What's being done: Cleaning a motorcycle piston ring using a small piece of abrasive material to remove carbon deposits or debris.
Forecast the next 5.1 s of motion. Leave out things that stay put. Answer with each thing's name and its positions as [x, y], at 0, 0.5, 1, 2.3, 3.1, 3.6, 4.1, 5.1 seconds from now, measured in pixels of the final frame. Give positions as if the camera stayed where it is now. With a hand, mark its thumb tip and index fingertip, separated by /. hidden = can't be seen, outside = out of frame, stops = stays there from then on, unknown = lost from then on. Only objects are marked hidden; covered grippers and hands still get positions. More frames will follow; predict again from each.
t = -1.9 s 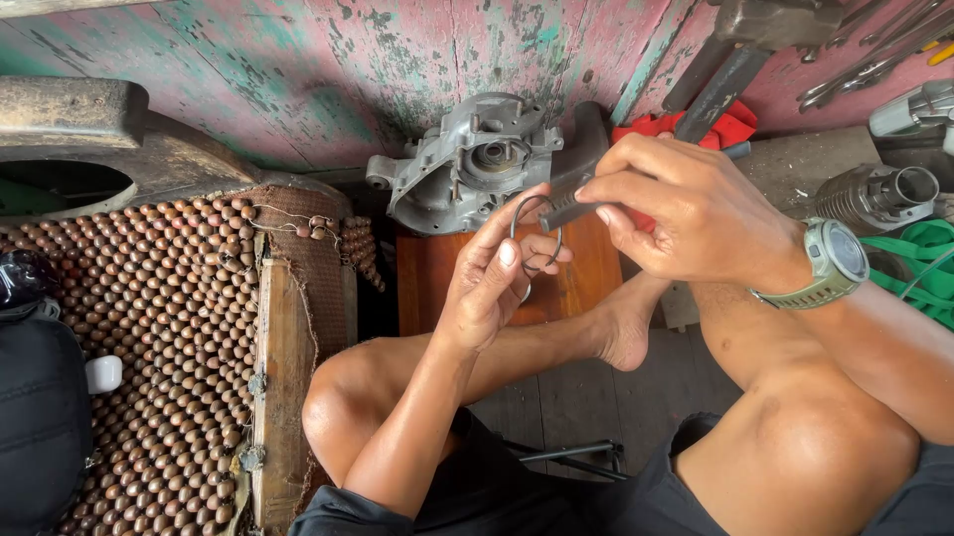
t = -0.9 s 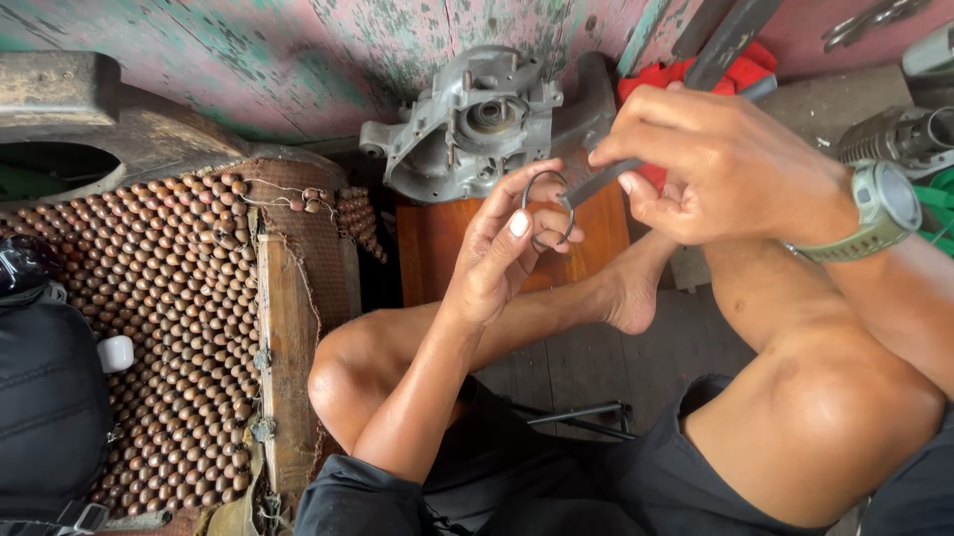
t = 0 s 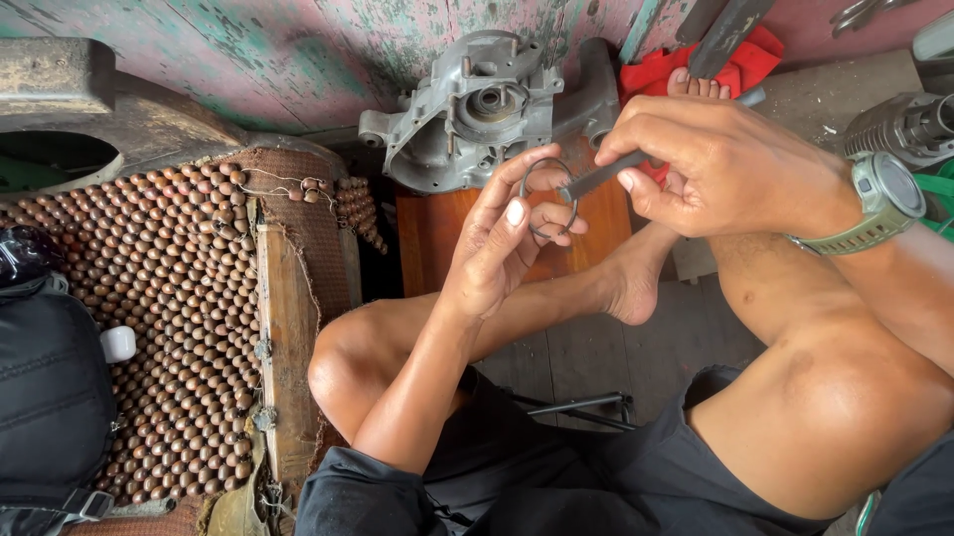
dark strip of sandpaper: [601, 174] [595, 184] [588, 179] [587, 190] [584, 192] [579, 206] [578, 193] [583, 198]
left hand: [522, 206]/[552, 154] [528, 221]/[555, 161] [527, 221]/[551, 159] [534, 238]/[550, 166] [520, 221]/[535, 145] [525, 222]/[541, 148] [519, 224]/[539, 146] [526, 228]/[540, 155]
right hand: [633, 175]/[610, 157] [623, 175]/[602, 168] [623, 171]/[602, 162] [617, 175]/[598, 166] [620, 172]/[594, 167] [619, 192]/[593, 190] [618, 179]/[588, 167] [616, 189]/[587, 179]

